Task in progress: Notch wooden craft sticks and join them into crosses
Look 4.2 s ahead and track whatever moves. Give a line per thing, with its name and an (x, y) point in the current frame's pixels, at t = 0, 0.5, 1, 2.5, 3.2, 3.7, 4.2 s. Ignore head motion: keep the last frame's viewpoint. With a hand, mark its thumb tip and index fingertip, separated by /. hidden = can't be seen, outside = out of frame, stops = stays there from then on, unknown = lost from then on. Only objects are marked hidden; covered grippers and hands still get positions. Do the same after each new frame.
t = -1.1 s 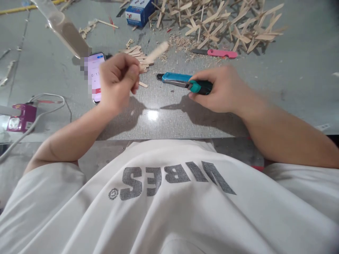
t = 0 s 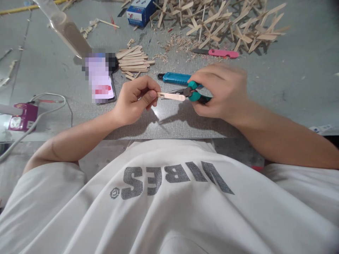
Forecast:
left hand: (160, 93)/(156, 101) (161, 100)/(156, 105) (166, 102)/(156, 107) (163, 101)/(159, 106) stops

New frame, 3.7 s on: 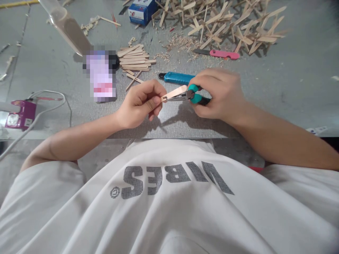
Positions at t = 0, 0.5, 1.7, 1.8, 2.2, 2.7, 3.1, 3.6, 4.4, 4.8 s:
left hand: (164, 100)/(159, 104) (166, 100)/(160, 105) (170, 104)/(157, 108) (170, 104)/(157, 108) (169, 102)/(159, 108) (168, 104)/(160, 110) (168, 104)/(160, 108) (169, 103)/(162, 107) (166, 104)/(164, 104) (166, 106)/(162, 107)
right hand: (191, 101)/(182, 90) (192, 102)/(185, 91) (192, 103)/(184, 93) (191, 103)/(184, 93) (190, 100)/(182, 90) (191, 104)/(184, 91) (190, 102)/(184, 91) (190, 102)/(182, 92) (186, 101)/(181, 95) (186, 101)/(182, 97)

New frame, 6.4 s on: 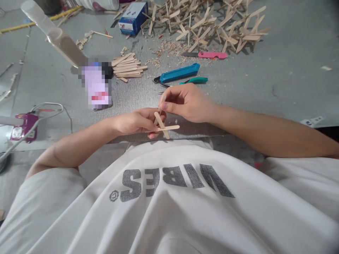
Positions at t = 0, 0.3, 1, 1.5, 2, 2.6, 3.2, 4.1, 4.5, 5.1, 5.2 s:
notched wooden craft stick: (160, 108) (192, 77) (165, 105) (166, 107) (177, 110) (178, 86) (169, 99) (167, 105) (166, 109) (166, 106) (166, 106)
cross of two wooden craft sticks: (163, 128) (158, 110) (155, 101) (157, 106) (165, 115) (163, 108) (153, 86) (158, 100) (159, 105) (157, 102) (157, 101)
left hand: (163, 137)/(159, 125) (160, 116)/(163, 112) (158, 107)/(157, 101) (162, 111)/(160, 105) (170, 118)/(157, 98) (174, 109)/(152, 108) (156, 90)/(150, 88) (169, 107)/(157, 100) (167, 112)/(166, 106) (165, 104)/(167, 100) (167, 106)/(166, 99)
right hand: (153, 113)/(160, 109) (190, 67)/(190, 77) (154, 109)/(166, 105) (155, 113)/(165, 107) (163, 115)/(167, 111) (165, 84)/(176, 87) (161, 106)/(168, 107) (166, 109)/(165, 107) (165, 113)/(164, 112) (165, 108)/(165, 110) (165, 108)/(165, 111)

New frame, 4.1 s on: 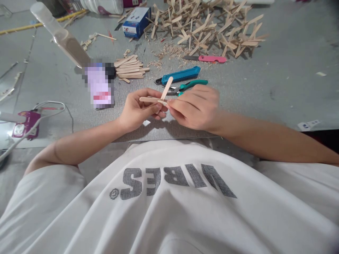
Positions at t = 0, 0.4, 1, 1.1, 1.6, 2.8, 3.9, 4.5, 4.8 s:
notched wooden craft stick: (168, 106) (168, 109) (168, 107) (168, 106) (168, 105) (159, 103) (164, 107) (164, 111) (164, 112)
cross of two wooden craft sticks: (161, 99) (162, 104) (160, 102) (159, 101) (161, 101) (152, 91) (160, 104) (162, 109) (163, 110)
left hand: (171, 107)/(159, 100) (170, 111)/(168, 106) (168, 103)/(168, 100) (169, 106)/(168, 100) (163, 101)/(167, 100) (155, 93)/(154, 86) (159, 115)/(167, 95) (163, 122)/(171, 106) (162, 123)/(172, 108)
right hand: (168, 109)/(166, 107) (167, 113)/(166, 112) (167, 108)/(167, 111) (167, 108)/(166, 111) (168, 107)/(167, 109) (160, 115)/(163, 114) (166, 109)/(167, 112) (168, 113)/(166, 119) (167, 113)/(169, 119)

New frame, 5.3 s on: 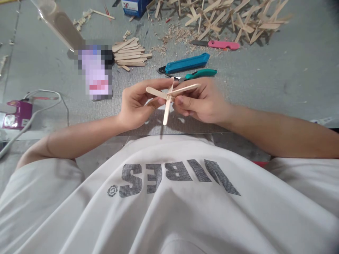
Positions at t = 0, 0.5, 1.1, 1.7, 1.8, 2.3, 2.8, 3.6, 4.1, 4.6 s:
notched wooden craft stick: (167, 97) (166, 99) (168, 102) (167, 101) (167, 103) (167, 105) (166, 95) (165, 95) (164, 95) (169, 91)
cross of two wooden craft sticks: (169, 96) (168, 98) (170, 102) (168, 101) (168, 103) (168, 105) (168, 98) (167, 97) (165, 97) (170, 90)
left hand: (167, 100)/(170, 92) (163, 114)/(168, 95) (166, 115)/(165, 102) (169, 106)/(159, 106) (169, 107)/(158, 107) (179, 113)/(156, 110) (176, 103)/(159, 102) (180, 101)/(158, 108) (179, 98)/(160, 108) (173, 86)/(159, 105)
right hand: (173, 102)/(171, 106) (173, 104)/(166, 107) (173, 106)/(173, 111) (172, 104)/(169, 109) (171, 105)/(170, 111) (170, 109)/(173, 112) (165, 103)/(170, 104) (164, 104)/(167, 106) (165, 103)/(172, 109) (170, 94)/(174, 92)

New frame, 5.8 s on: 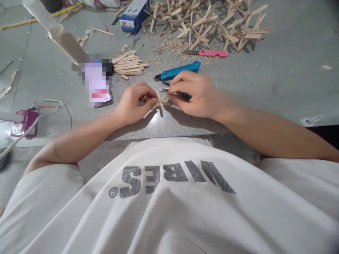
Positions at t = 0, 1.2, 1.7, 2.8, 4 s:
left hand: (154, 101)/(154, 103) (152, 100)/(154, 102) (157, 104)/(155, 104) (158, 111)/(152, 116) (154, 99)/(154, 103)
right hand: (168, 97)/(164, 98) (166, 100)/(165, 103) (164, 101)/(171, 95) (162, 108)/(159, 115) (161, 102)/(163, 107)

